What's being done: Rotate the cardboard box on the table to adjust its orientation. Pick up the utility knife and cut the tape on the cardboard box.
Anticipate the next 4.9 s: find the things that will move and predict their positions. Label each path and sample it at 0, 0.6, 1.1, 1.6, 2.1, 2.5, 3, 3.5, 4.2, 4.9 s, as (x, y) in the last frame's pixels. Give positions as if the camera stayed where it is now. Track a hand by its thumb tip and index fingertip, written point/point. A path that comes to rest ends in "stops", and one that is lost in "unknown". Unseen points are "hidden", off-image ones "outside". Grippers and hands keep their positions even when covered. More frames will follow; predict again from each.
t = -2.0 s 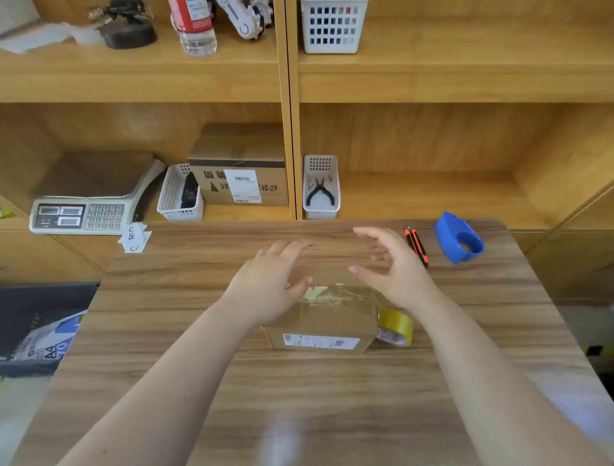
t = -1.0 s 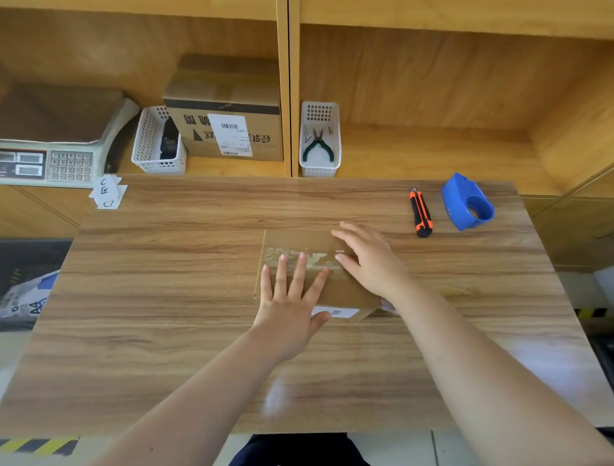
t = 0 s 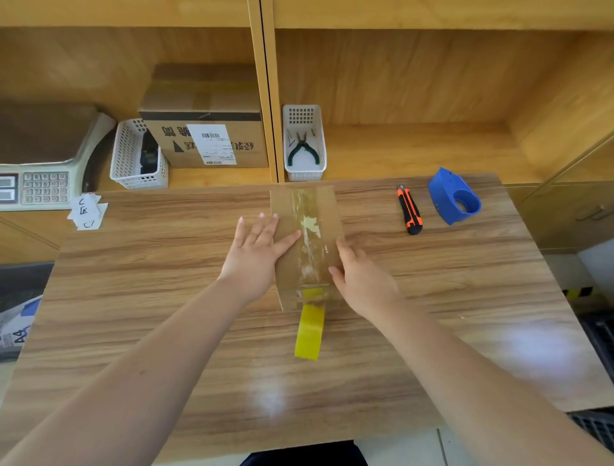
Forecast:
small taped cardboard box: (307, 248) (310, 234) stops
yellow tape roll: (310, 331) (310, 331) (310, 331) (310, 331) (310, 331) (310, 331) (310, 331) (310, 331) (310, 331) (312, 316)
orange and black utility knife: (410, 209) (410, 209) (410, 209) (410, 209) (410, 209) (410, 210) (407, 212) (409, 199) (378, 221) (361, 248)
left hand: (262, 255)/(299, 221) (316, 260)/(311, 225) (325, 241)/(325, 215) (353, 218)/(361, 205) (374, 209)/(381, 209) (378, 208)/(384, 209) (377, 210)/(384, 212) (388, 207)/(397, 206) (317, 257)/(327, 244) (308, 319)/(309, 309)
right hand: (332, 265)/(339, 235) (324, 243)/(323, 212) (333, 237)/(332, 214) (379, 224)/(381, 207) (420, 214)/(424, 202) (418, 219)/(420, 213) (404, 221)/(420, 221) (406, 213)/(410, 204) (390, 237)/(370, 220) (372, 282)/(354, 244)

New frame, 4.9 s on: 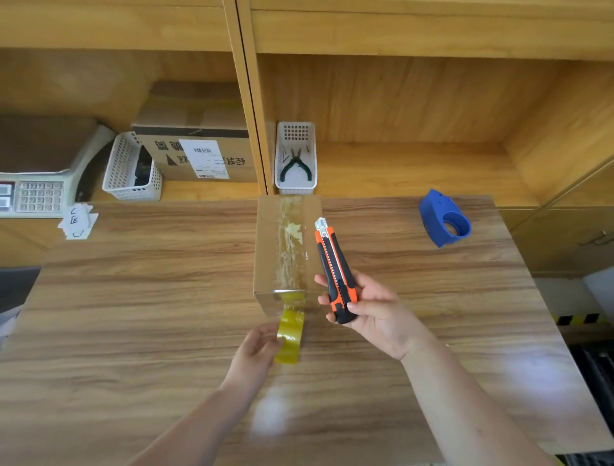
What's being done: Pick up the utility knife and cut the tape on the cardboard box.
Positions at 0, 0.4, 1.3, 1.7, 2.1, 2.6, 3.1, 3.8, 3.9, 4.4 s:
yellow tape roll: (290, 337) (294, 340) (293, 345) (293, 353) (295, 357) (298, 363) (296, 365) (296, 366) (295, 367) (282, 370)
orange and black utility knife: (337, 271) (335, 279) (351, 284) (346, 291) (325, 303) (346, 316) (337, 320) (330, 324) (337, 324) (351, 350)
left hand: (280, 342)/(282, 332) (291, 349)/(285, 336) (286, 354)/(285, 339) (289, 373)/(285, 344) (291, 373)/(286, 345) (293, 371)/(289, 346) (293, 370)/(290, 347) (292, 372)/(289, 349) (291, 372)/(288, 349) (277, 391)/(277, 353)
right hand: (342, 309)/(326, 269) (340, 299)/(327, 278) (348, 291)/(342, 286) (345, 288)/(338, 291) (323, 300)/(326, 314) (349, 321)/(361, 313) (338, 326)/(348, 314) (335, 335)/(352, 327) (341, 335)/(358, 327) (351, 356)/(366, 348)

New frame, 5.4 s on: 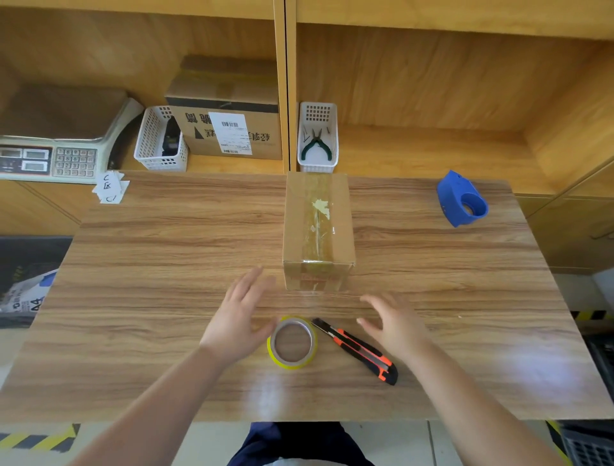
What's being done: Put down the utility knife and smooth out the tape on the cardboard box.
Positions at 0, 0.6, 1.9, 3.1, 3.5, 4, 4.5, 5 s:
left hand: (281, 313)/(277, 273) (319, 270)/(317, 234) (311, 277)/(313, 240) (313, 262)/(313, 215) (305, 257)/(315, 214) (315, 266)/(310, 220) (302, 267)/(309, 221) (304, 262)/(315, 217)
right hand: (358, 314)/(360, 293) (322, 270)/(328, 246) (328, 269)/(330, 245) (328, 264)/(332, 226) (337, 263)/(332, 225) (325, 269)/(332, 232) (333, 269)/(332, 232) (333, 270)/(331, 226)

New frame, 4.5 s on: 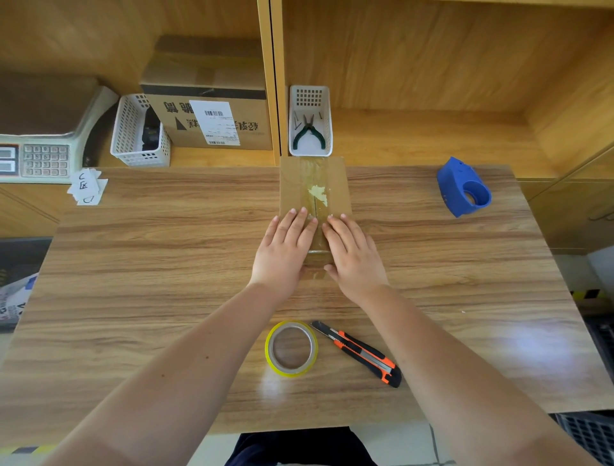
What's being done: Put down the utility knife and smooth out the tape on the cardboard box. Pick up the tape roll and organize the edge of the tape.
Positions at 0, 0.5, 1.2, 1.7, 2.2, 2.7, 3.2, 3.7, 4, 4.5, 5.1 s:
yellow tape roll: (292, 348) (292, 348) (292, 348) (292, 349) (288, 341) (290, 334) (301, 327) (316, 320) (331, 300) (339, 262) (349, 223)
left hand: (298, 269)/(305, 220) (301, 265)/(310, 216) (287, 311)/(267, 259) (284, 342)/(294, 316) (307, 360)/(312, 321) (314, 353)/(300, 301) (317, 332)/(300, 298) (332, 299)/(323, 282) (348, 285)/(331, 252) (348, 233)/(340, 226) (354, 132)/(352, 160)
right hand: (332, 271)/(329, 231) (331, 272)/(328, 226) (344, 306)/(317, 276) (327, 363)/(318, 323) (311, 361)/(314, 340) (312, 322)/(312, 321) (309, 292)/(303, 297) (321, 246)/(320, 256) (329, 231)/(320, 234) (342, 197)/(325, 169) (399, 126)/(388, 113)

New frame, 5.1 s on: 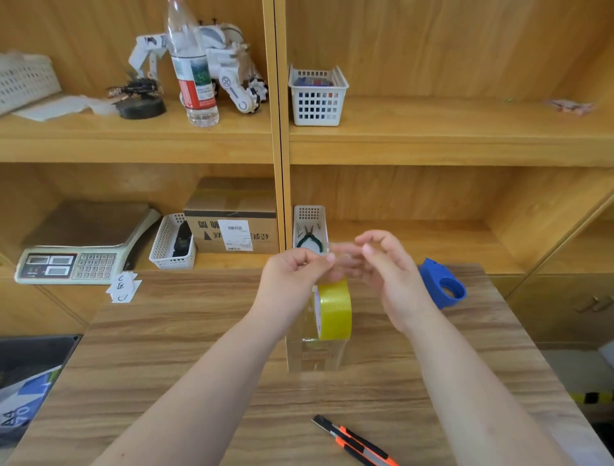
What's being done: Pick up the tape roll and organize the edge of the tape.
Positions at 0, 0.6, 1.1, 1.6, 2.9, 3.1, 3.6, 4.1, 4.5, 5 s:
yellow tape roll: (333, 310) (332, 290) (346, 258) (345, 223) (355, 124) (352, 121) (335, 148) (317, 138) (346, 118) (336, 128)
left hand: (333, 254)/(333, 270) (331, 227)/(338, 234) (337, 182)/(345, 192) (338, 134)/(346, 143) (357, 17)/(350, 31) (351, 19)/(347, 41) (293, 68)/(295, 98) (293, 70)/(310, 96) (343, 54)/(311, 60) (348, 118)/(311, 58)
right hand: (359, 250)/(352, 243) (344, 243)/(343, 228) (355, 191)/(356, 170) (351, 147)/(355, 128) (368, 29)/(369, 20) (359, 33)/(359, 32) (335, 41)/(333, 39) (325, 48)/(322, 44) (350, 28)/(349, 28) (345, 48)/(343, 47)

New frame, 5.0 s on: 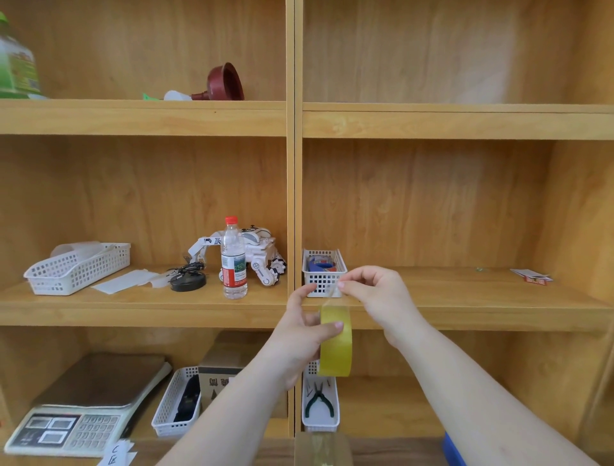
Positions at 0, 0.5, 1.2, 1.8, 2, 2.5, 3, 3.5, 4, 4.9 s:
yellow tape roll: (335, 341) (332, 347) (324, 344) (305, 337) (304, 328) (299, 327) (311, 347) (376, 370) (426, 382) (486, 413)
left hand: (343, 326)/(318, 284) (343, 336)/(323, 290) (328, 349)/(316, 293) (299, 347)/(291, 294) (293, 340)/(273, 293) (296, 346)/(275, 288) (312, 368)/(296, 302) (379, 394)/(364, 334) (434, 405)/(416, 350) (494, 438)/(472, 376)
right hand: (338, 283)/(338, 283) (337, 300)/(334, 300) (329, 307)/(321, 302) (317, 315)/(313, 306) (317, 319)/(318, 299) (307, 349)/(324, 304) (321, 376)/(348, 313) (390, 402)/(401, 339) (442, 417)/(453, 365) (502, 447)/(514, 416)

